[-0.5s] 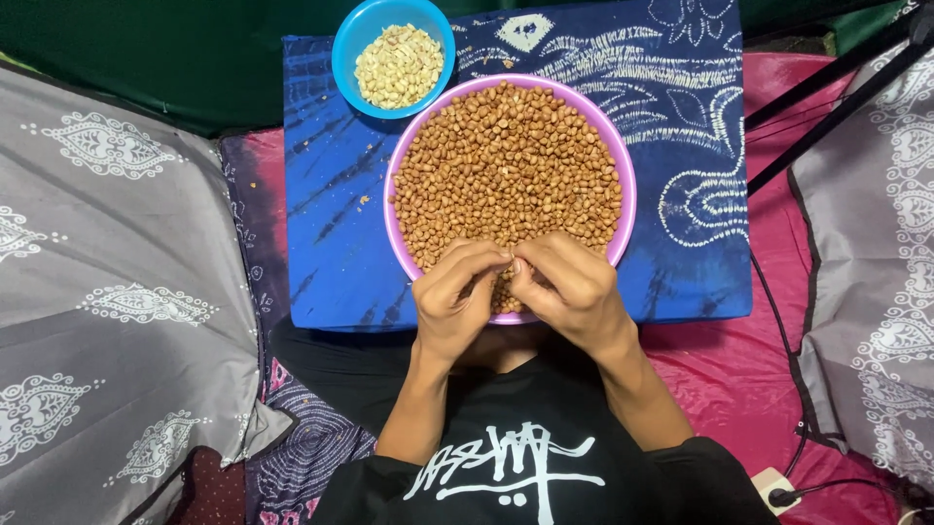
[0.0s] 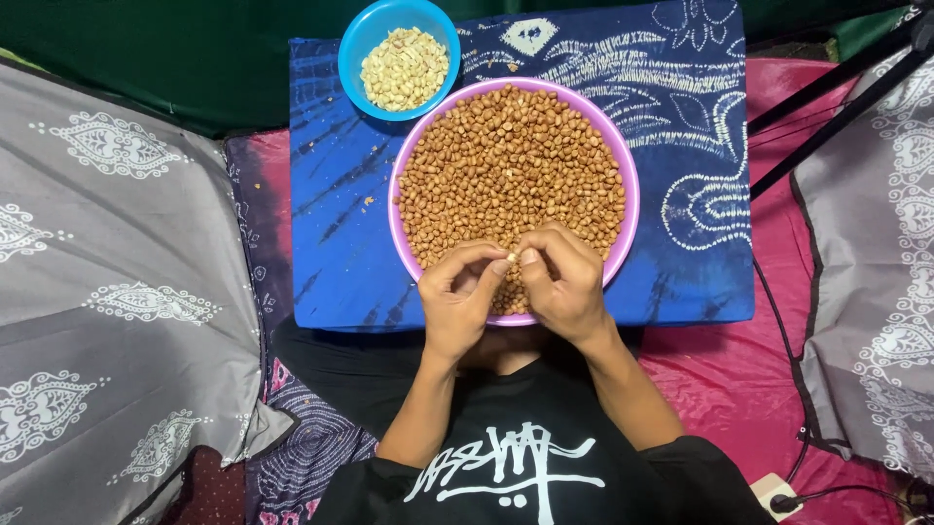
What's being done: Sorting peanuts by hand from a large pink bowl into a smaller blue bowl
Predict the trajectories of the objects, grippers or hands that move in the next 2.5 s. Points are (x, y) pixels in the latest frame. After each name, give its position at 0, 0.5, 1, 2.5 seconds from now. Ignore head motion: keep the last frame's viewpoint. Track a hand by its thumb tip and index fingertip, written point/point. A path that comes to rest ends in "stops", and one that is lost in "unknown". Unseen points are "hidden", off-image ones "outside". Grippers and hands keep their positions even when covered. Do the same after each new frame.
single peanut: (511, 257) (510, 256) (510, 257) (487, 248)
left hand: (505, 262)/(505, 258) (505, 258)/(505, 255) (506, 259)/(506, 256) (484, 252)/(484, 244)

